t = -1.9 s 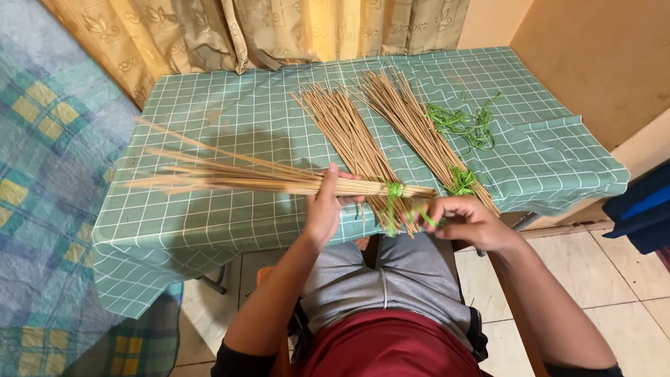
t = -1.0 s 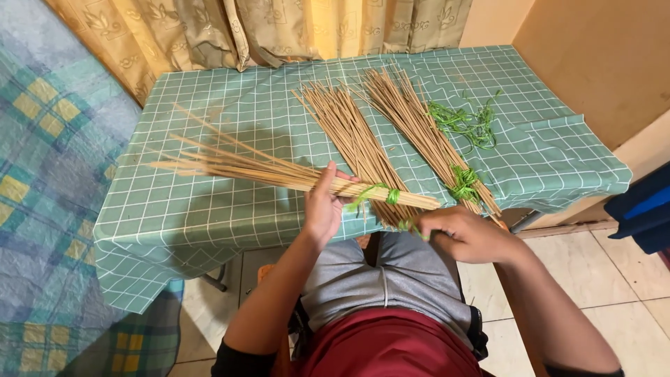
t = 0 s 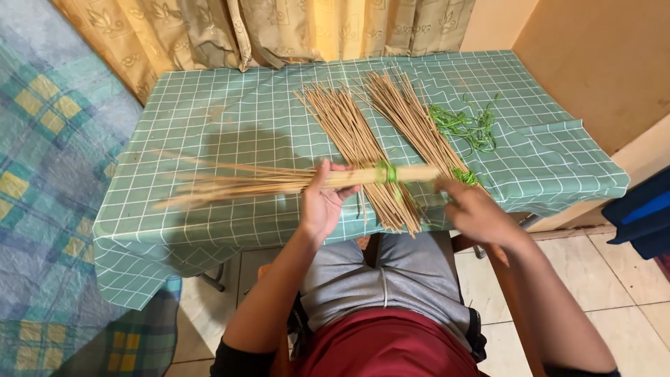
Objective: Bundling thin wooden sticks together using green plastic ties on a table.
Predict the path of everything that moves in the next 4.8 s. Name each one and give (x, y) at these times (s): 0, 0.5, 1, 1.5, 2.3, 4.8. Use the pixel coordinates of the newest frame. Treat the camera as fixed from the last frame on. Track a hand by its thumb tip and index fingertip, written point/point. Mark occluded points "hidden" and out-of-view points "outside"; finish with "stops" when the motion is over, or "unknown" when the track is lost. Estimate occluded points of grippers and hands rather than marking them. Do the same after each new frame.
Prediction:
bundle of thin wooden sticks: (298, 181) (304, 175) (297, 175) (285, 178) (283, 183) (289, 171)
green plastic tie: (389, 175) (436, 195) (427, 191) (443, 172) (426, 198) hidden
left hand: (323, 161)/(342, 169) (364, 183)/(376, 199) (351, 176)/(364, 187) (315, 162)/(332, 173) (343, 176)/(357, 187) (348, 167)/(353, 178)
right hand: (450, 214)/(434, 195) (441, 219)/(466, 138) (435, 202)/(435, 149) (485, 165)/(486, 144) (426, 214)/(427, 211) unknown

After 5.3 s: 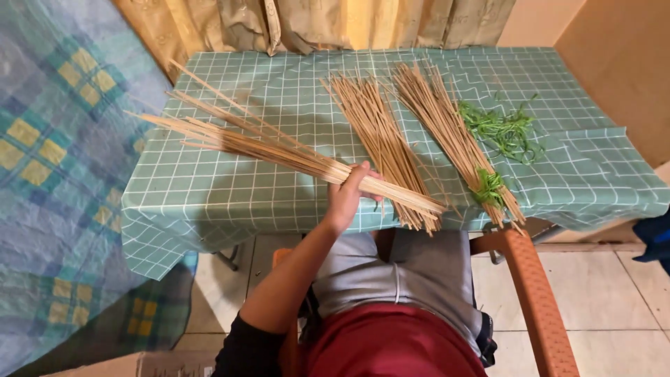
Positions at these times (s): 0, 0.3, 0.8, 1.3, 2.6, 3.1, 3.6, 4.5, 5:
bundle of thin wooden sticks: (298, 159) (298, 162) (322, 163) (321, 152) hidden hidden hidden hidden hidden
bundle of thin wooden sticks: (450, 141) (450, 141) (450, 141) (450, 141) (450, 134) (445, 116) (363, 130) (286, 171) (274, 175)
green plastic tie: (486, 187) (486, 187) (486, 187) (486, 187) (484, 187) (477, 191) (442, 210) (413, 207) (419, 217)
left hand: (363, 163)/(372, 176) (367, 166)/(375, 179) (379, 177)/(388, 190) (384, 177)/(393, 177) (372, 178)/(373, 171) (369, 176)/(371, 174) (394, 191)/(394, 180) (390, 189)/(397, 198) (404, 200)/(406, 203)

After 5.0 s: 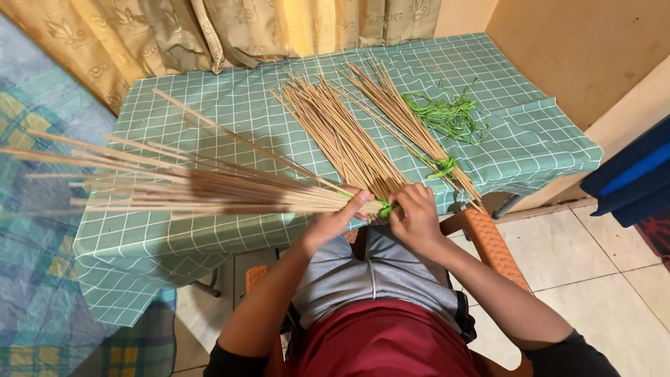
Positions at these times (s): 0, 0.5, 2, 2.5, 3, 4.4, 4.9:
bundle of thin wooden sticks: (230, 192) (233, 190) (253, 169) (253, 180) (263, 182) (280, 169) (271, 176)
green plastic tie: (383, 208) (375, 199) (393, 193) (386, 194) (366, 195) (383, 199) (373, 208)
left hand: (366, 194)/(369, 197) (333, 178)/(345, 184) (333, 178)/(340, 190) (333, 177)/(343, 189) (310, 170)/(324, 182) (337, 182)/(342, 196) (311, 176)/(320, 191)
right hand: (396, 206)/(392, 207) (384, 215)/(378, 217) (442, 156)/(440, 135) (421, 191)/(411, 190) (409, 220)/(406, 227) (406, 218)/(382, 209) (399, 225)/(389, 233)

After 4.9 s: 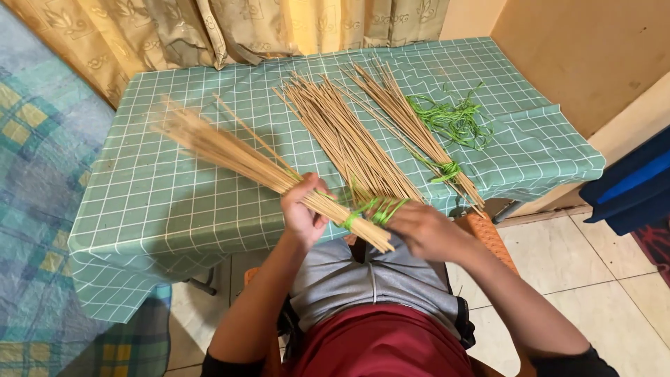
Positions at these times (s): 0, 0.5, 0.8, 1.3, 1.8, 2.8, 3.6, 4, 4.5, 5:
bundle of thin wooden sticks: (274, 176) (264, 181) (268, 167) (261, 183) (246, 180) (261, 200) (239, 188) (246, 189) (261, 173) (322, 132)
green plastic tie: (377, 210) (373, 233) (396, 195) (369, 236) (386, 212) (373, 215) (527, 90) (448, 112) hidden hidden
left hand: (314, 176)/(323, 192) (319, 169)/(333, 182) (329, 179)/(336, 194) (317, 168)/(332, 177) (360, 188)/(366, 200) (334, 175)/(352, 182) (306, 166)/(311, 173) (315, 167)/(320, 176) (347, 189)/(355, 201) (357, 187)/(362, 191)
right hand: (403, 229)/(392, 237) (403, 249)/(381, 252) (424, 215)/(404, 212) (394, 253)/(372, 250) (403, 241)/(386, 234) (369, 224)/(372, 231) (524, 93)/(530, 105) (493, 132)/(490, 133) (369, 235)/(376, 199) (384, 202)/(380, 168)

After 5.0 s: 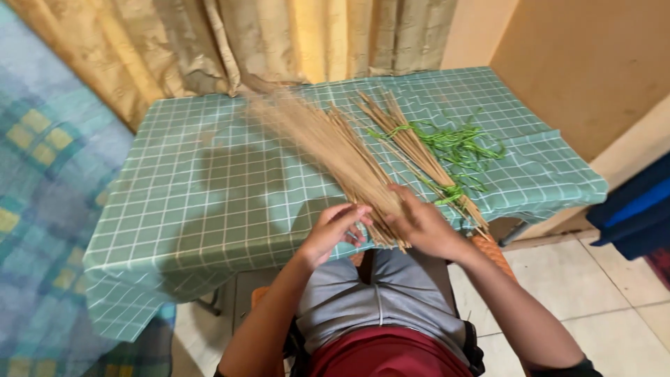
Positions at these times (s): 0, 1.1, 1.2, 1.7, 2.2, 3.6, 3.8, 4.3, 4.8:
bundle of thin wooden sticks: (421, 157) (421, 157) (421, 157) (418, 153) (440, 119) (293, 184) (290, 183) (298, 187) (292, 189)
green plastic tie: (451, 195) (451, 195) (451, 195) (451, 191) (445, 180) (389, 222) (390, 225) (390, 218) (392, 219)
left hand: (363, 208)/(367, 212) (350, 163)/(346, 160) (350, 171)/(347, 166) (336, 185)/(348, 194) (335, 183)/(349, 194) (351, 192)/(350, 190) stops
right hand: (389, 222)/(385, 190) (395, 205)/(389, 191) (400, 202)/(394, 192) (446, 200)/(461, 193) (454, 175)/(443, 188) (385, 201)/(381, 191) (372, 202)/(365, 198) (503, 141)/(503, 143) (433, 181)/(438, 151)

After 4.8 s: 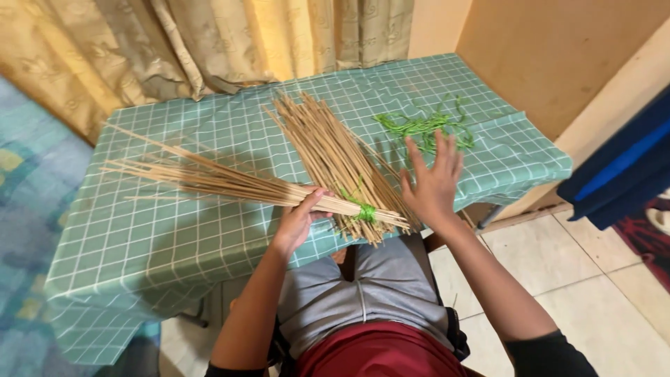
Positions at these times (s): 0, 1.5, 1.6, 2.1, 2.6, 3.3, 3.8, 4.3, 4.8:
bundle of thin wooden sticks: (264, 191) (247, 194) (244, 196) (233, 198) (240, 193) (229, 200) (233, 200) (240, 198) (211, 199)
green plastic tie: (366, 213) (344, 182) (349, 196) (344, 181) (348, 198) (333, 181) (361, 201) (380, 206) (434, 151)
left hand: (322, 190)/(323, 188) (280, 177)/(290, 179) (285, 180)/(293, 183) (289, 179)/(295, 181) (289, 182)/(293, 186) (272, 180)/(277, 180) (311, 189)/(314, 190) (314, 189)/(318, 192) (259, 177)/(262, 179)
right hand: (403, 171)/(405, 141) (388, 203)/(376, 201) (400, 194)/(389, 176) (410, 177)/(402, 180) (403, 189)/(397, 191) (429, 152)/(423, 150) (358, 217)/(350, 184) (376, 222)/(370, 205) (440, 158)/(443, 145)

